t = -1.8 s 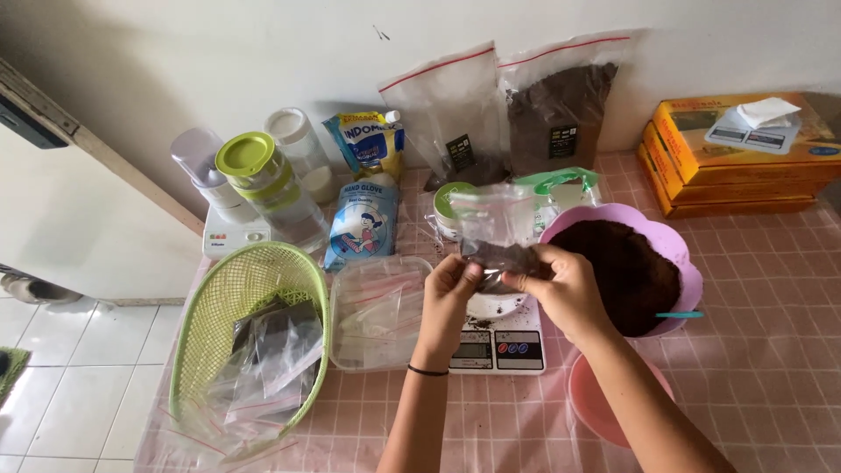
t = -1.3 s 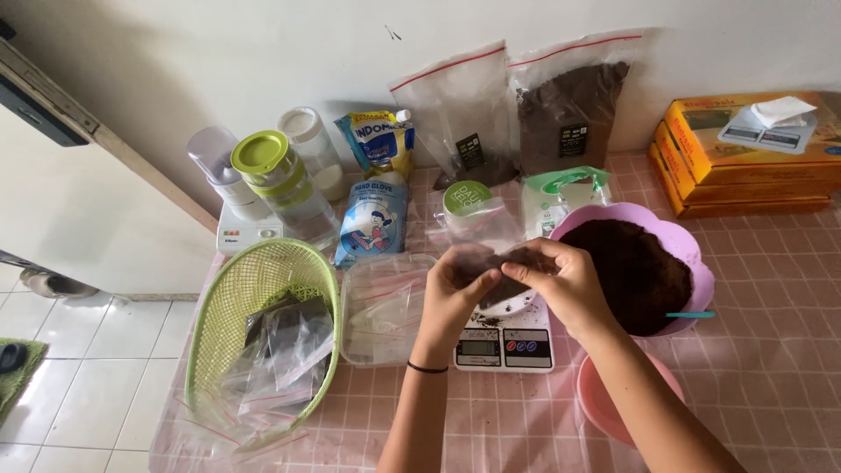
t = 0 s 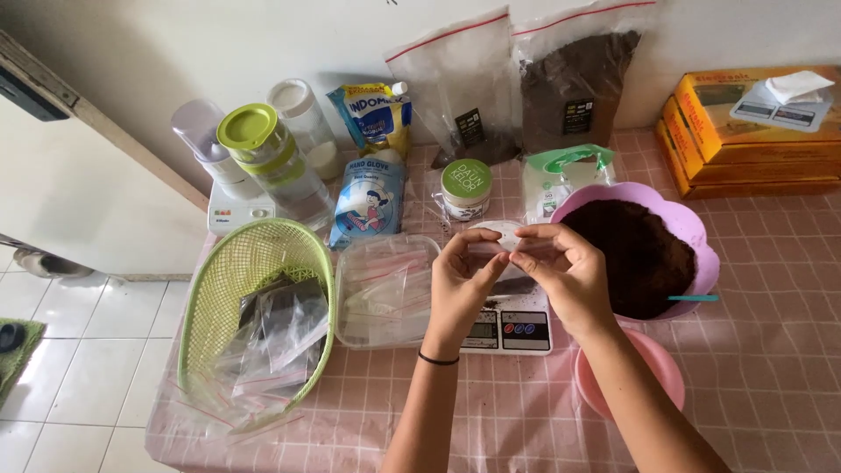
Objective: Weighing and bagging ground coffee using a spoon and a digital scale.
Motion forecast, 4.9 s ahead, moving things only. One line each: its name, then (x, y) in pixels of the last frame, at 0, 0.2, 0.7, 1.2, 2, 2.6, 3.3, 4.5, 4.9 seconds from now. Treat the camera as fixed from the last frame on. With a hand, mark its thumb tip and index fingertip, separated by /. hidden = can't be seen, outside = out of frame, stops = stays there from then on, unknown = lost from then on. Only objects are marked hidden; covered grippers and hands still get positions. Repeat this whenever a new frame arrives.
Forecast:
small clear zip bag of ground coffee: (507, 267) (510, 276) (502, 281) (464, 285) (427, 286) (416, 285) (239, 330) (267, 320) (267, 320)
teal plastic spoon: hidden hidden hidden hidden (564, 284) (564, 284) hidden hidden (603, 270)
left hand: (511, 253)/(499, 233) (512, 257)/(498, 238) (487, 257)/(494, 254) (455, 252)/(459, 242) (427, 255)/(414, 244) (417, 262)/(404, 238) (207, 316)/(220, 309) (497, 281)/(500, 270) (494, 266)/(504, 264)
right hand: (506, 253)/(517, 230) (509, 256)/(520, 235) (520, 259)/(525, 247) (477, 268)/(484, 254) (444, 253)/(445, 258) (421, 264)/(426, 256) (254, 314)/(262, 310) (502, 279)/(500, 273) (608, 290)/(606, 283)

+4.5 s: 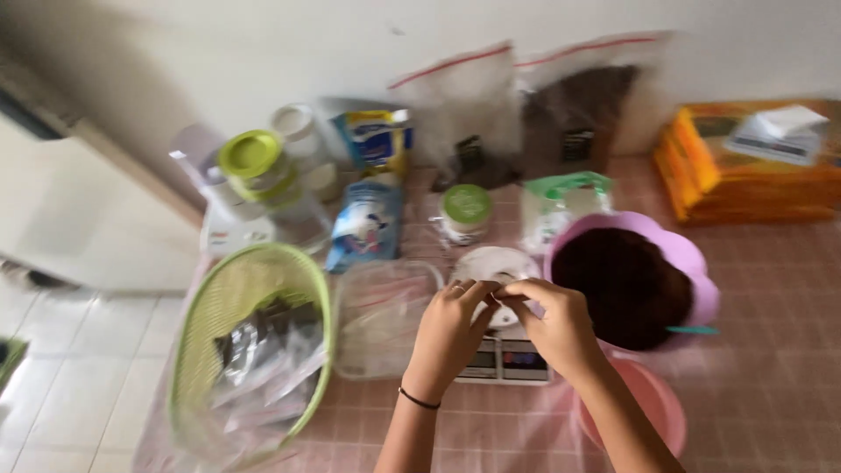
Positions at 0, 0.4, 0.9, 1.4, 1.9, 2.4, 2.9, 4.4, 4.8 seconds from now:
teal plastic spoon: hidden (602, 292) (643, 234) (620, 268) (615, 260) (623, 253) (610, 248) (534, 258) (536, 252)
left hand: (495, 303)/(498, 292) (492, 288)/(502, 285) (470, 312)/(475, 300) (471, 310)/(479, 306) (452, 303)/(463, 293) (447, 318)/(461, 298) (447, 318)/(460, 298) (443, 324)/(481, 288) (443, 322)/(480, 283)
right hand: (500, 300)/(498, 294) (605, 308)/(603, 302) (655, 245)/(649, 235) (640, 265)/(618, 267) (645, 261)/(628, 255) (655, 259)/(641, 249) (643, 251)/(630, 246) (556, 254)/(546, 253) (559, 252)/(546, 247)

